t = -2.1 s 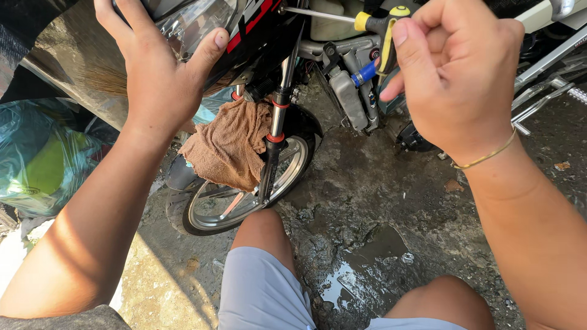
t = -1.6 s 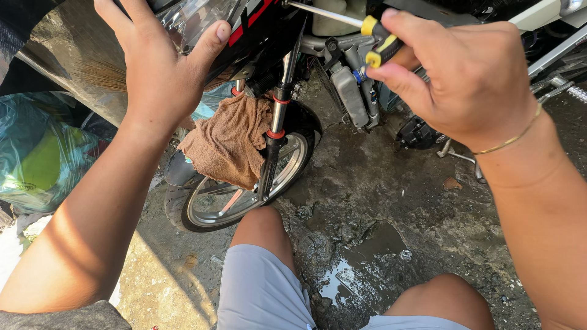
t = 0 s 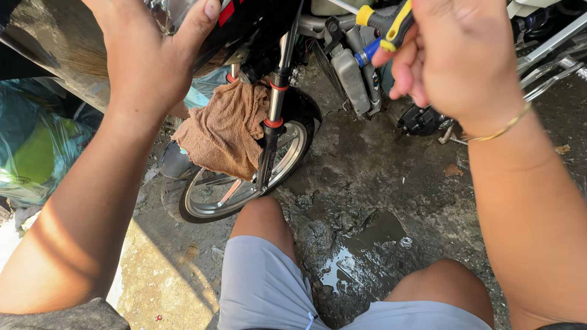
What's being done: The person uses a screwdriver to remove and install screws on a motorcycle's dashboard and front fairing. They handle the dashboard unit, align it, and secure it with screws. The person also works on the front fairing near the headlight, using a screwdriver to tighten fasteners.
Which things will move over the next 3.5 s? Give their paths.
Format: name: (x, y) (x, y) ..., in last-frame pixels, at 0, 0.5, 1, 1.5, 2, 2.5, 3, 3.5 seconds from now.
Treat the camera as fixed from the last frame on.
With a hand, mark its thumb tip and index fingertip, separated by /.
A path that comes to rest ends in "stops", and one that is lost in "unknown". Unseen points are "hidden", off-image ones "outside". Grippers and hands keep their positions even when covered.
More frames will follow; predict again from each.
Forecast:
yellow and black T-handle screwdriver: (367, 16) (364, 14) (362, 13) (377, 2) (371, 8) (358, 81) (381, 149) (406, 24)
right hand: outside/(393, 29) (395, 56)/(430, 44) (403, 30)/(408, 40) outside/(419, 28) (401, 8)/(386, 55) (383, 54)/(376, 42) (384, 131)/(370, 137) (395, 36)/(394, 18)

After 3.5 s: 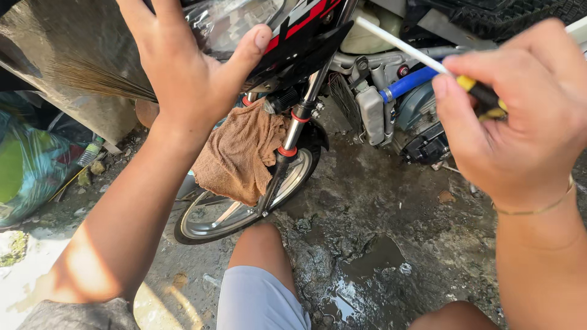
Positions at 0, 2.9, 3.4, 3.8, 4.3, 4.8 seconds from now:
yellow and black T-handle screwdriver: (466, 82) (389, 85) (427, 53) (409, 72) (411, 79) (419, 62)
right hand: (451, 91)/(454, 75) (417, 96)/(423, 67) (433, 79)/(436, 115) (430, 87)/(454, 107) (439, 111)/(473, 66) (449, 70)/(442, 60)

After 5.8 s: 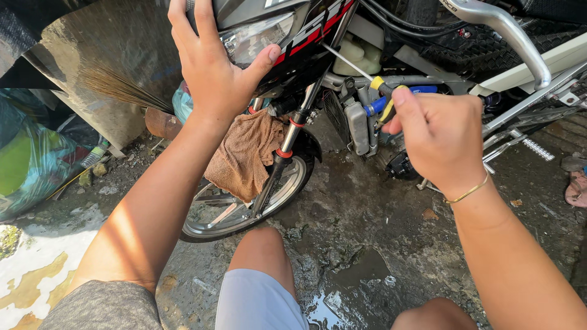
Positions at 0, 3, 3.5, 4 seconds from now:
yellow and black T-handle screwdriver: (379, 84) (376, 80) (372, 88) (380, 71)
right hand: (395, 97)/(407, 125) (389, 114)/(395, 89) (407, 102)/(417, 115) (407, 86)/(413, 73)

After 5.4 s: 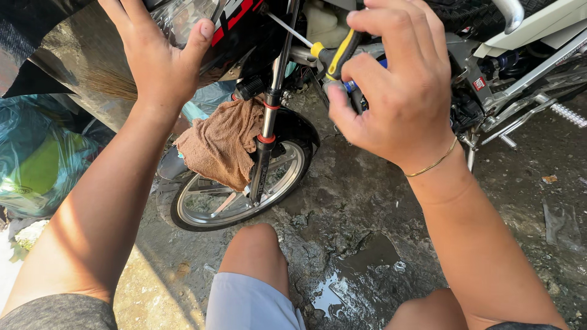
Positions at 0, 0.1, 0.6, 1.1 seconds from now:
yellow and black T-handle screwdriver: (318, 50) (321, 45) (305, 52) (310, 38)
left hand: (204, 41)/outside (203, 43)/outside (208, 33)/outside (212, 27)/outside
right hand: (339, 81)/(363, 80) (331, 64)/(359, 63) (332, 86)/(321, 51) (346, 34)/(345, 81)

